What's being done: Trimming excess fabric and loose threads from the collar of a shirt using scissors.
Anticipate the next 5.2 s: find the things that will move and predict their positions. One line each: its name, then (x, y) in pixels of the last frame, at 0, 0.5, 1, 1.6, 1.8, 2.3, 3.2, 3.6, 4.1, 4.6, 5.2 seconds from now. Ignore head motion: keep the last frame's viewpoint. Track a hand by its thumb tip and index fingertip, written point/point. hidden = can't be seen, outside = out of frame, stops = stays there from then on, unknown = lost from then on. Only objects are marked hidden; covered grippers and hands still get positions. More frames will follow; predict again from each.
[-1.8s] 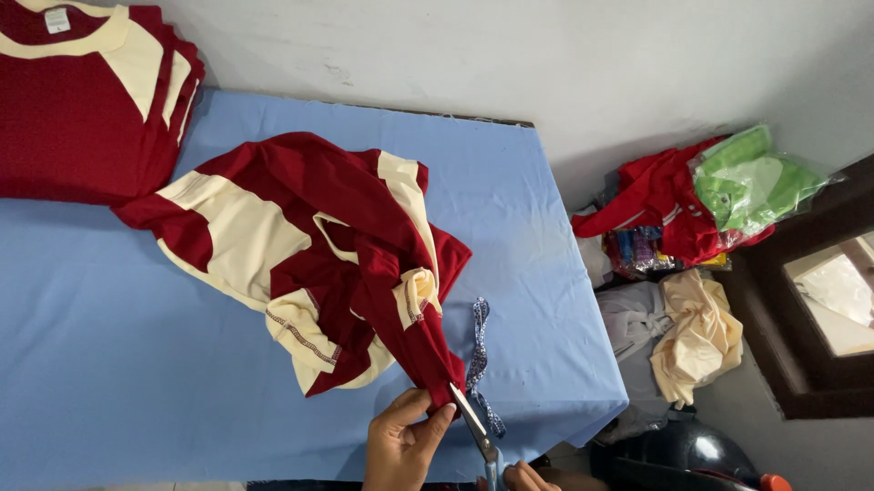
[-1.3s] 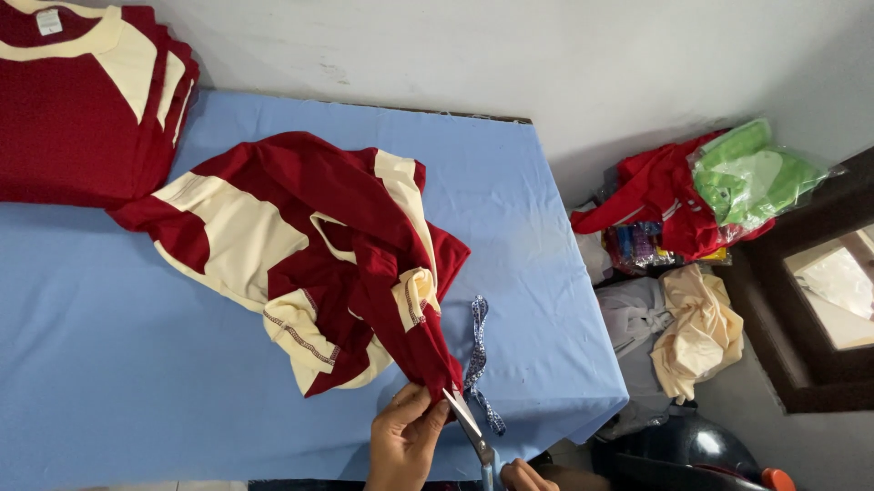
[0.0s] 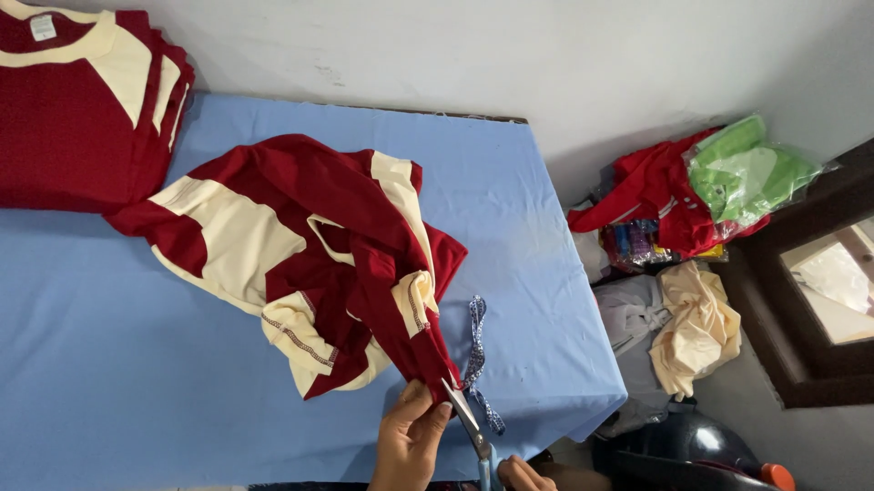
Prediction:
left hand: (447, 405)/(459, 384) (447, 401)/(457, 387) (449, 405)/(457, 381) (448, 393)/(452, 406) (449, 397)/(462, 390) (451, 400)/(464, 389) (449, 393)/(461, 380) (451, 395)/(458, 404) (448, 386)/(461, 377) (450, 389)/(453, 401) (453, 392)/(459, 390)

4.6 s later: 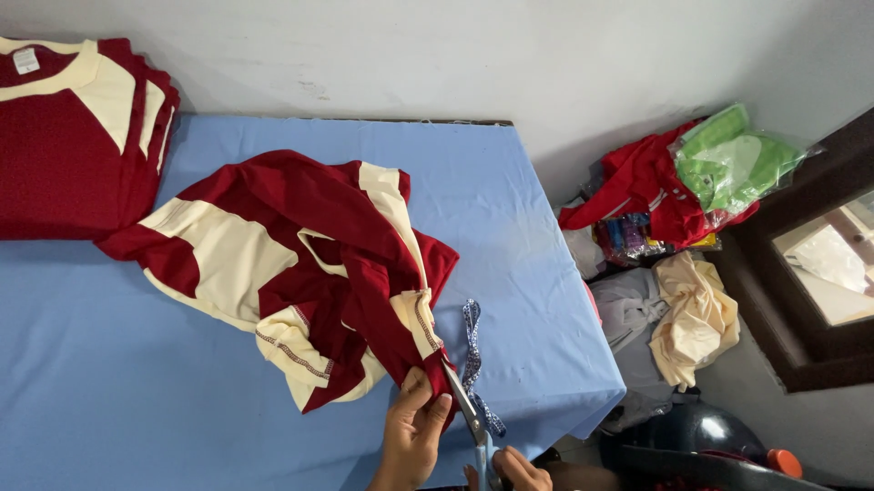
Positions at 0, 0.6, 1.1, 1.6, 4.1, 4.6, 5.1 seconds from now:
blue-handled scissors: (477, 430) (477, 428) (476, 428) (480, 426) (530, 285) stops
left hand: (447, 393)/(451, 404) (450, 396)/(456, 393) (449, 396)/(451, 365) (449, 397)/(460, 387) unknown
right hand: (463, 458)/(493, 481) (458, 459)/(497, 480) (456, 466)/(501, 480) (468, 452)/(496, 476) (455, 357)/(439, 359) (492, 357)/(487, 361) (458, 426)/(466, 398)

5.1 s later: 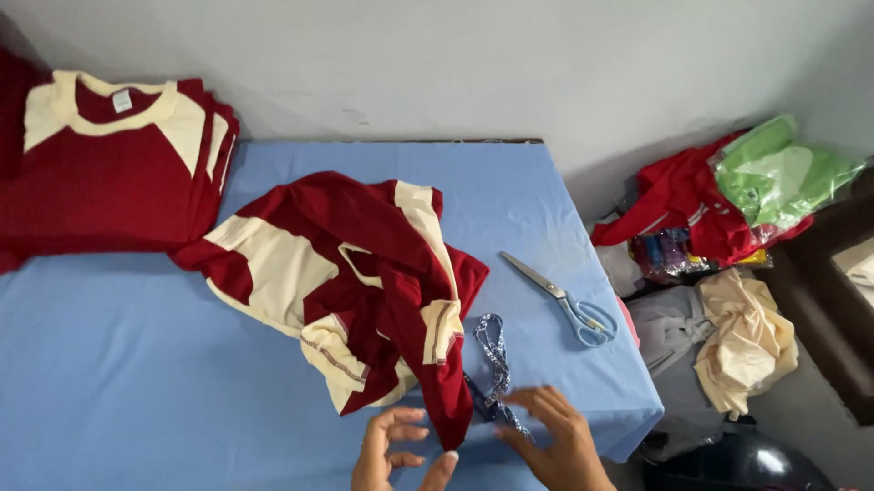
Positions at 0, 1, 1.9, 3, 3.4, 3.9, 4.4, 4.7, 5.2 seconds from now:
maroon and cream shirt: (403, 307) (372, 324) (387, 342) (372, 338) (351, 344) (348, 354) (349, 356) (351, 352) (345, 359)
blue patterned fabric strip: (496, 378) (535, 367) (533, 331) (551, 354) stops
left hand: (457, 450)/(419, 417) (296, 469)/(298, 481) (372, 396)/(358, 373) unknown
right hand: (490, 439)/(498, 411) (532, 383)/(533, 366) (525, 351)/(532, 333) (551, 244)/(538, 228) (483, 293)/(467, 299) (478, 322)/(472, 315) (483, 339)/(479, 322) (462, 354)/(476, 351) (442, 376)/(443, 368)

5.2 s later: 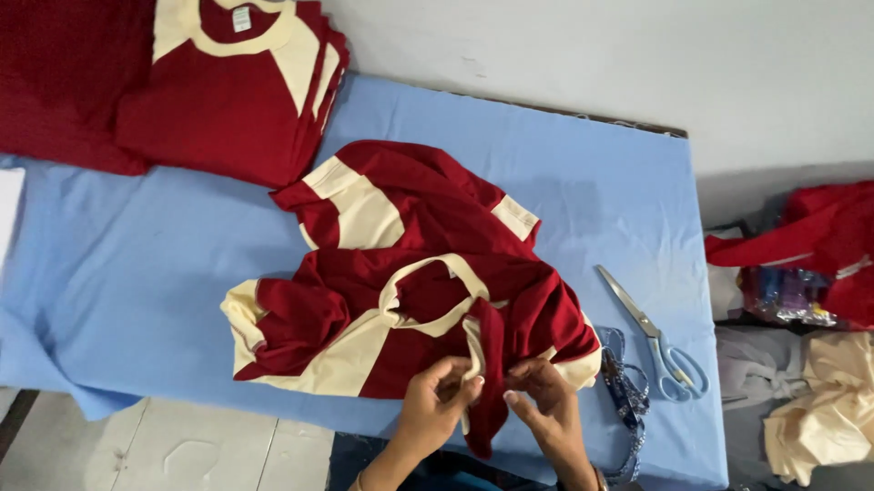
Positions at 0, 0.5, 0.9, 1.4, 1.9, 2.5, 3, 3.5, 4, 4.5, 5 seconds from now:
left hand: (480, 379)/(477, 370) (456, 378)/(462, 375) (456, 378)/(464, 370) (462, 373)/(456, 351) (446, 356)/(434, 391) (460, 371)/(453, 336) (444, 363)/(466, 345) (473, 391)/(487, 362) (411, 387)/(415, 366) (472, 413)/(460, 429) (410, 382)/(434, 367)
right hand: (509, 391)/(510, 379) (477, 393)/(486, 392) (495, 378)/(499, 356) (479, 384)/(492, 388) (500, 382)/(504, 362) (502, 379)/(507, 363) (458, 400)/(484, 351) (503, 374)/(503, 379) (579, 452)/(588, 480) (563, 428)/(575, 438) (583, 410)/(572, 395)

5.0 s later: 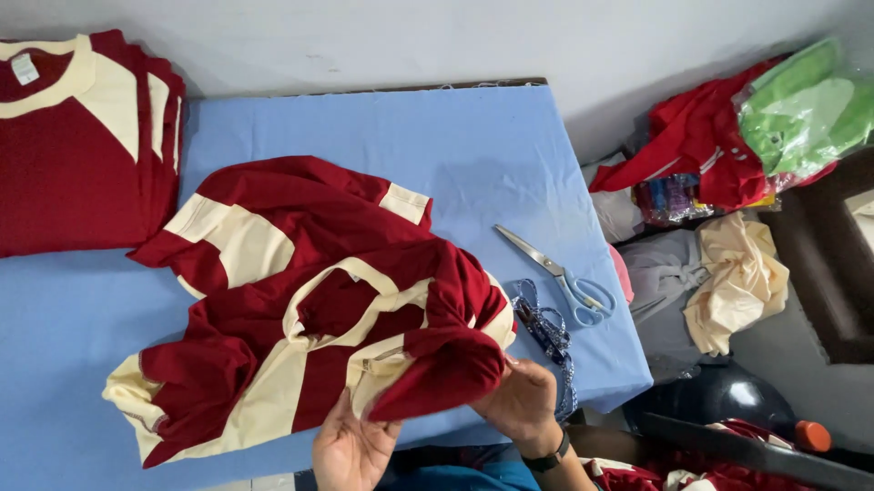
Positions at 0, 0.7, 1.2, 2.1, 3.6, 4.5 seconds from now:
left hand: (345, 394)/(366, 372) (328, 399)/(342, 380) (357, 393)/(365, 395) (303, 453)/(299, 461) (213, 447)/(237, 416) (285, 411)/(296, 404)
right hand: (505, 364)/(492, 354) (490, 362)/(483, 369) (532, 325)/(539, 281) (275, 391)/(293, 399) (329, 355)/(308, 323) (333, 396)/(299, 322)

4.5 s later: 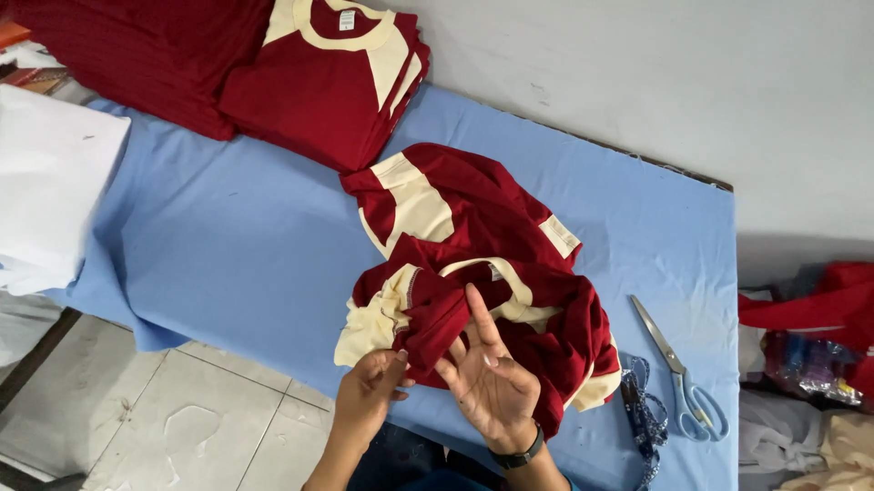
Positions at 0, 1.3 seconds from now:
left hand: (404, 355)/(407, 355) (302, 348)/(320, 294)
right hand: (480, 360)/(468, 288) (484, 375)/(474, 312)

